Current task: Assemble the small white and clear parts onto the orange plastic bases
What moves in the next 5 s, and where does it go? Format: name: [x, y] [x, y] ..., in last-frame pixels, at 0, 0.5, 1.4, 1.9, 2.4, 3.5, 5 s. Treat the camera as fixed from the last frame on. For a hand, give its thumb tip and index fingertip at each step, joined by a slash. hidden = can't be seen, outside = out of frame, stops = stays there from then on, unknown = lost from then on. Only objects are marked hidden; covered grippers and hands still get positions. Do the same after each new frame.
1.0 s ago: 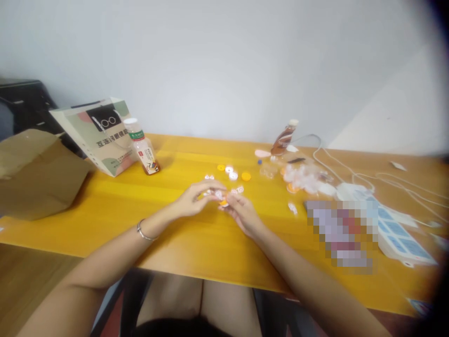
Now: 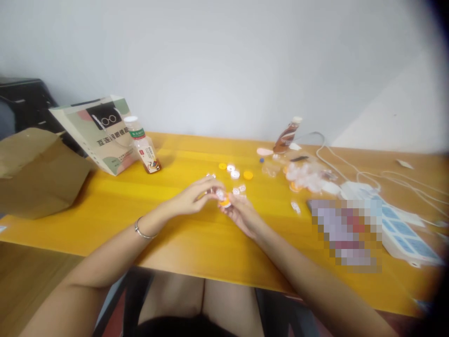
orange and white toy with clear dome: [224, 199] [226, 202] [229, 204] [232, 201] [233, 203] [237, 196] [225, 201]
left hand: [217, 195]/[225, 191] [218, 199]/[228, 194] [232, 206]/[223, 204] [229, 199]/[230, 188] [233, 199]/[235, 190] [253, 170]/[233, 191] [221, 204]/[226, 187]
right hand: [229, 195]/[221, 197] [230, 196]/[222, 197] [234, 194]/[234, 206] [231, 191]/[229, 200] [235, 192]/[231, 202] [237, 187]/[235, 198] [233, 191]/[225, 201]

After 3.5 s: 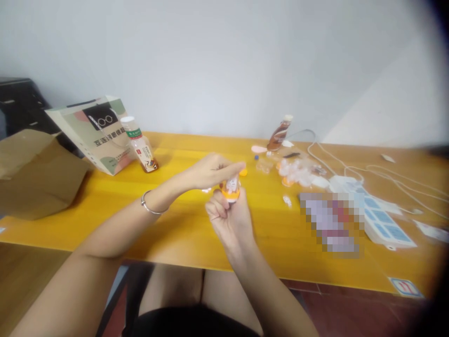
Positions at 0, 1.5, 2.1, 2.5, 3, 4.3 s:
orange and white toy with clear dome: [231, 190] [221, 194] [220, 195] [221, 196] [215, 194] [216, 190]
left hand: [245, 166]/[227, 186] [217, 199]/[221, 183] [222, 203]/[224, 183] [221, 205]/[223, 179] [216, 203]/[217, 179] [213, 194]/[215, 175]
right hand: [232, 182]/[230, 192] [228, 186]/[220, 196] [231, 195]/[227, 191] [231, 194]/[222, 198] [225, 197]/[218, 198] [218, 202]/[224, 192]

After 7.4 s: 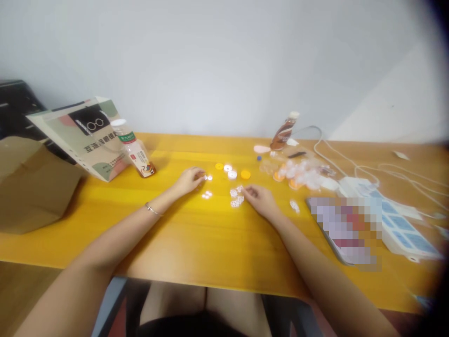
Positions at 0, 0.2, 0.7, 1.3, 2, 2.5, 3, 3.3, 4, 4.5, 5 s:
round orange plastic base: [219, 167] [219, 167] [219, 167] [219, 165] [218, 209] stops
small round white insert: [206, 178] [205, 178] [211, 193] [217, 212] hidden hidden hidden hidden hidden hidden hidden
left hand: [204, 178]/[205, 176] [204, 178]/[204, 179] [218, 198]/[216, 198] [219, 171]/[219, 163] [218, 216]/[221, 207] [220, 212]/[221, 211] [196, 190]/[197, 191] [197, 189]/[197, 190] [216, 207]/[217, 209] [214, 214]/[220, 213] [211, 214]/[219, 211]
right hand: [243, 190]/[244, 194] [242, 191]/[243, 195] [242, 192]/[243, 195] [242, 192]/[242, 194] [242, 191]/[243, 194] [238, 192]/[239, 195] [234, 200]/[234, 203] [224, 212]/[225, 207] [219, 215]/[220, 205] [219, 217]/[220, 206] [220, 216]/[218, 210]

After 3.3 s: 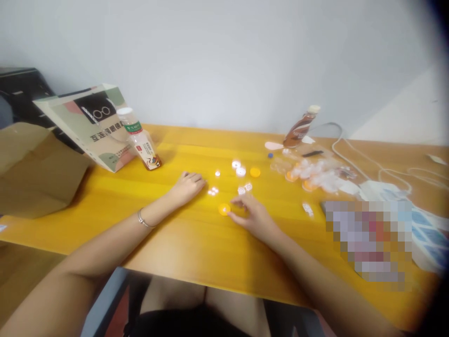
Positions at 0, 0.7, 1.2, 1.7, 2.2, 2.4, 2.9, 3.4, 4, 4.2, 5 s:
round orange plastic base: [224, 210] [225, 209] [226, 209] [226, 210] [225, 209] [226, 210] [226, 203] [226, 201] stops
tiny white plastic piece: [211, 193] [211, 193] [211, 193] [211, 193] [211, 193] [211, 193] [211, 192] [211, 192] [223, 202] [223, 202] [229, 205]
left hand: [203, 185]/[203, 185] [222, 205]/[223, 206] [220, 212]/[226, 211] [216, 212]/[225, 209] [218, 215]/[224, 213] [222, 211]/[223, 209] [221, 203]/[224, 201] [211, 193]/[211, 191] [219, 206]/[220, 204] [220, 207]/[221, 206] [210, 193]/[215, 191]
right hand: [231, 211]/[232, 205] [225, 213]/[226, 203] [225, 215]/[227, 204] [226, 215]/[224, 208] [226, 214]/[222, 214] [225, 215]/[222, 213] [225, 207]/[227, 203] [227, 206]/[227, 199] [226, 207]/[226, 198] [227, 208]/[226, 199] [228, 205]/[231, 199]

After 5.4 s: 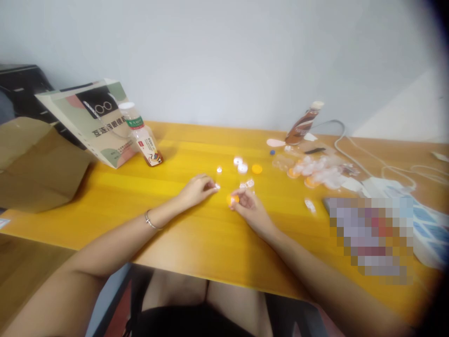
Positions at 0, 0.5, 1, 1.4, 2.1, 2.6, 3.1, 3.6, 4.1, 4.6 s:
tiny white plastic piece: [215, 189] [208, 188] [221, 193] [225, 195] hidden hidden hidden [227, 198] [229, 196] [237, 188]
left hand: [218, 190]/[214, 189] [205, 193]/[208, 193] [218, 195]/[222, 196] [224, 198]/[226, 196] [225, 197]/[228, 200] [225, 198]/[227, 200] [226, 198]/[225, 196] [226, 195]/[226, 196] [224, 188]/[226, 187] [243, 171]/[243, 173]
right hand: [231, 201]/[234, 197] [228, 203]/[233, 195] [228, 203]/[231, 196] [228, 202]/[229, 196] [226, 204]/[229, 195] [227, 204]/[231, 194] [228, 204]/[232, 195] [229, 204]/[229, 197] [229, 203]/[231, 194] [237, 197]/[239, 185]

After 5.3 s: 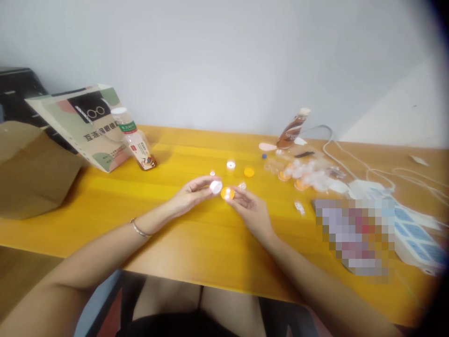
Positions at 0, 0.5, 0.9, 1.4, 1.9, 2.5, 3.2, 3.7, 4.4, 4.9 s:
round orange plastic base: [228, 194] [228, 196] [224, 199] [223, 203] hidden hidden hidden hidden hidden hidden
white plastic disc: [215, 187] [220, 192] [221, 197] [221, 201] [212, 204] [218, 215] stops
small white and clear dice piece: hidden hidden hidden hidden hidden [236, 200] [234, 193] [262, 178] [241, 193] [226, 194]
small white and clear dice piece: [234, 190] [234, 190] [234, 190] [234, 190] [234, 190] [234, 190] [237, 191] [239, 193] [217, 189] [218, 193]
left hand: [213, 191]/[218, 179] [218, 196]/[224, 186] [220, 202]/[228, 191] [219, 208]/[228, 196] [212, 212]/[219, 203] [217, 227]/[226, 210] [208, 178]/[212, 172] [235, 190]/[240, 187] [221, 182]/[221, 181] [213, 193]/[214, 190]
right hand: [229, 198]/[229, 187] [226, 200]/[227, 189] [225, 203]/[226, 192] [226, 206]/[226, 197] [234, 198]/[239, 192] [236, 204]/[238, 200] [233, 195]/[237, 198] [262, 178]/[263, 181] [244, 187]/[245, 188] [227, 196]/[225, 195]

